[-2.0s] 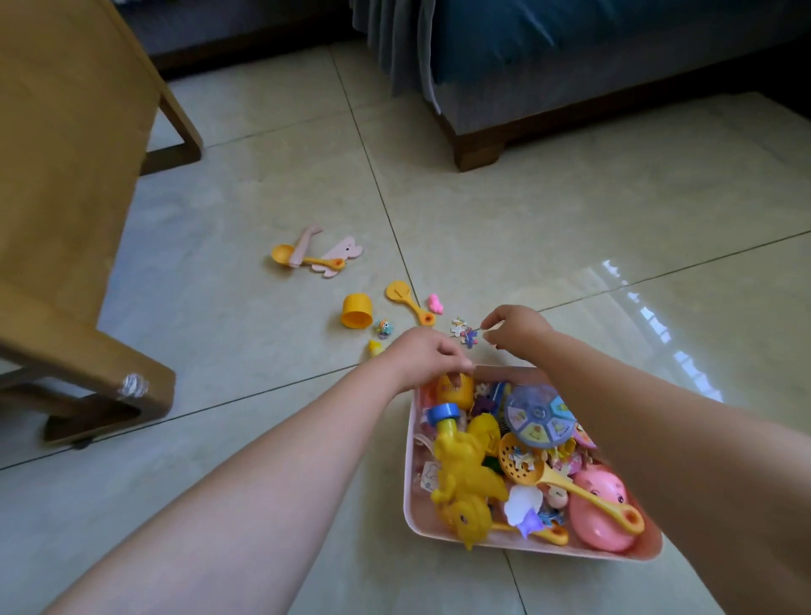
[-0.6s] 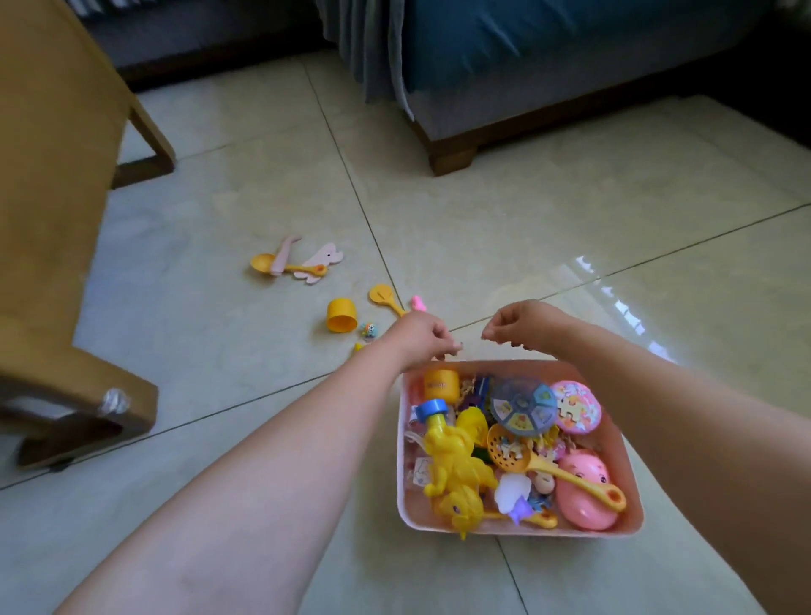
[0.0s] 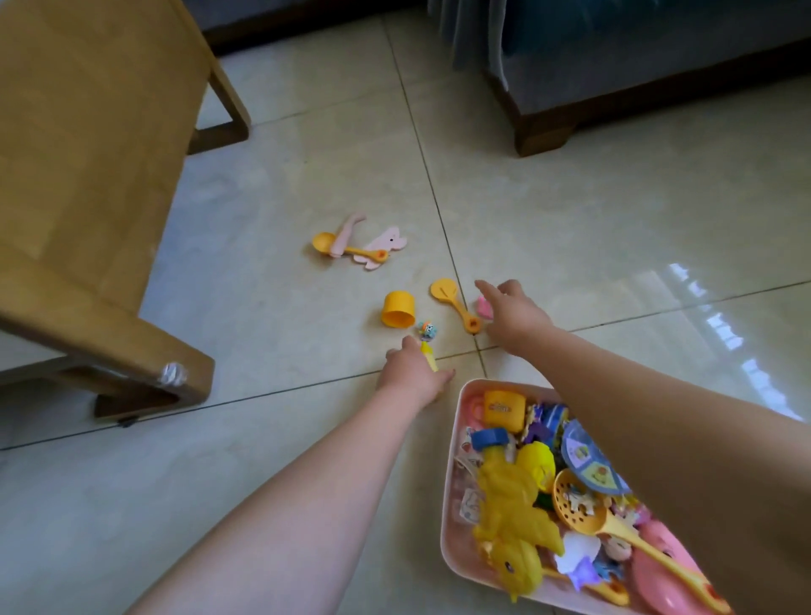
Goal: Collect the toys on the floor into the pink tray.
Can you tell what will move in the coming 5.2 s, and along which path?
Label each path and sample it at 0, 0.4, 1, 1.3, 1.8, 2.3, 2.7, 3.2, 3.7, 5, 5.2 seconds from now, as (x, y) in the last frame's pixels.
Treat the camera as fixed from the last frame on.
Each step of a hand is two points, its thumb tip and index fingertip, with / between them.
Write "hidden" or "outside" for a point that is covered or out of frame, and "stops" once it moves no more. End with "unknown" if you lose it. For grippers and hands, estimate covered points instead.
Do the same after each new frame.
pink plastic tray: (583, 501) (583, 501) (583, 501) (583, 501) (467, 470) (330, 436) stops
pale yellow toy bottle: (428, 356) (451, 345) (343, 341) stops
small bright pink toy: (484, 308) (506, 324) (544, 351) (360, 363) (360, 363) (360, 363) (360, 363) (360, 363) (360, 363) hidden hidden
yellow toy cup: (398, 309) (398, 309) (398, 309) (398, 309) (398, 309) (398, 309) (398, 309) (340, 316) (270, 324) (262, 389) (257, 379)
small blue patterned ball: (427, 331) (427, 331) (427, 331) (427, 331) (427, 331) (427, 331) (427, 331) (403, 324) (376, 316) (384, 338) (384, 338)
yellow toy spatula: (455, 303) (455, 303) (455, 303) (455, 303) (455, 303) (455, 303) (455, 303) (455, 303) hidden (338, 328) (337, 313)
left hand: (450, 369)/(411, 346) (455, 350)/(452, 337) (494, 368)/(495, 368) (487, 380)/(483, 370) (353, 367)/(359, 363) (310, 341)/(305, 324) (362, 311)/(362, 276) (398, 314)/(413, 307) (246, 324)/(256, 310) (258, 385)/(246, 371) (259, 381)/(243, 366)
right hand: (495, 320)/(480, 282) (517, 325)/(519, 313) (528, 339)/(527, 343) (551, 379)/(558, 381) (458, 366)/(453, 364) (374, 347)/(379, 349) (466, 316)/(453, 313) (431, 343)/(421, 332) (367, 313)/(365, 313) (347, 320)/(327, 317) (345, 309)/(325, 298)

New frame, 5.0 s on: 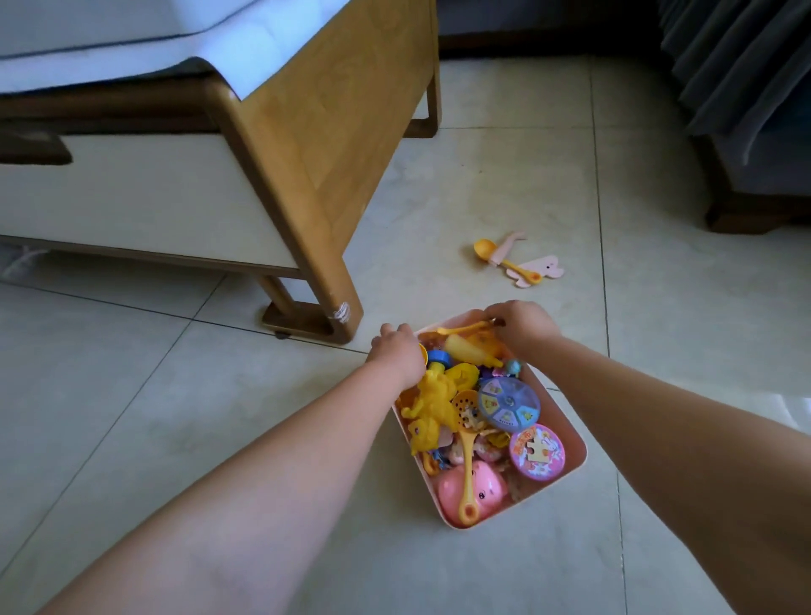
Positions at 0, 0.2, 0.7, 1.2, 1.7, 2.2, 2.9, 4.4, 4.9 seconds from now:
pink plastic tray: (482, 418) (482, 418) (479, 383) (485, 368) stops
yellow toy cup: (419, 354) (420, 344) (421, 320) (422, 295) stops
yellow toy spatula: (464, 328) (474, 310) stops
yellow toy spoon: (506, 262) (506, 262) (506, 262) (506, 262) (511, 265) (532, 246) (467, 360) (486, 377) (486, 377)
pale pink doll leg: (504, 249) (504, 249) (504, 249) (504, 249) (525, 243) (544, 234) (497, 306) hidden hidden
left hand: (411, 349)/(401, 334) (413, 346)/(401, 328) (454, 321)/(433, 300) (476, 291)/(455, 259) (478, 306)/(452, 269) (513, 235)/(497, 260) (465, 332)/(456, 345) (472, 303)/(437, 281) (455, 294)/(436, 276)
right hand: (501, 325)/(481, 315) (504, 315)/(486, 299) (527, 322)/(525, 319) (514, 260)/(507, 235) (530, 269)/(520, 261) (544, 268)/(530, 256) (503, 306)/(522, 316) (504, 328)/(482, 294) (485, 318)/(470, 290)

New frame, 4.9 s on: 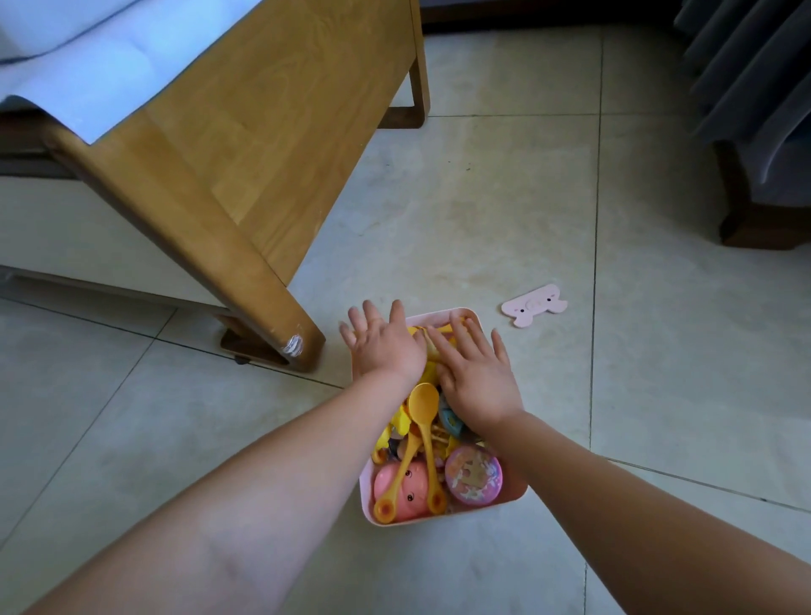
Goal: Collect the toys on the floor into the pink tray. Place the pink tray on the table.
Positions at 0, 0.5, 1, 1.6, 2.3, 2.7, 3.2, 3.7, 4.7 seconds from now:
pink plastic tray: (437, 418) (437, 418) (437, 418) (437, 418) (437, 418) (441, 423) (450, 439) (533, 303) hidden
flat pink pig-face piece: (533, 304) (533, 304) (533, 304) (523, 332) (459, 379) stops
left hand: (415, 327)/(397, 304) (439, 327)/(405, 308) (406, 324)/(395, 315) (409, 323)/(398, 314) (400, 323)/(389, 321) (416, 335)/(393, 319) (478, 421)/(461, 370) (350, 317)/(298, 261) outside
right hand: (443, 360)/(430, 324) (442, 352)/(442, 324) (520, 319)/(513, 283) (536, 311)/(541, 313) (486, 338)/(492, 341) (492, 337)/(491, 365) (582, 432)/(567, 457) (754, 447)/(761, 441) outside

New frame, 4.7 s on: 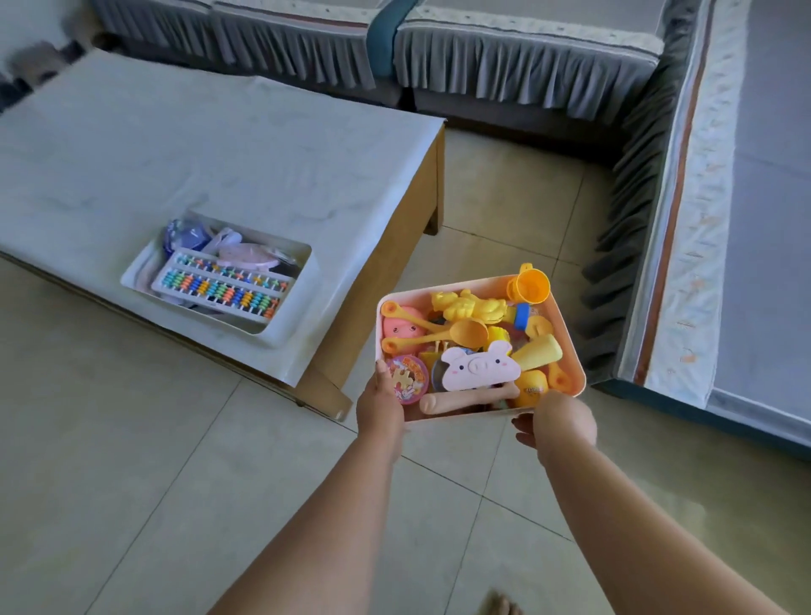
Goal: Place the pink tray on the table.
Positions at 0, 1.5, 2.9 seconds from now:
pink plastic tray: (476, 347) outside (91, 229)
left hand: (378, 353)/(397, 373) outside (70, 232)/(86, 235)
right hand: (548, 402)/(532, 411) (69, 225)/(94, 235) (106, 281)/(139, 260)

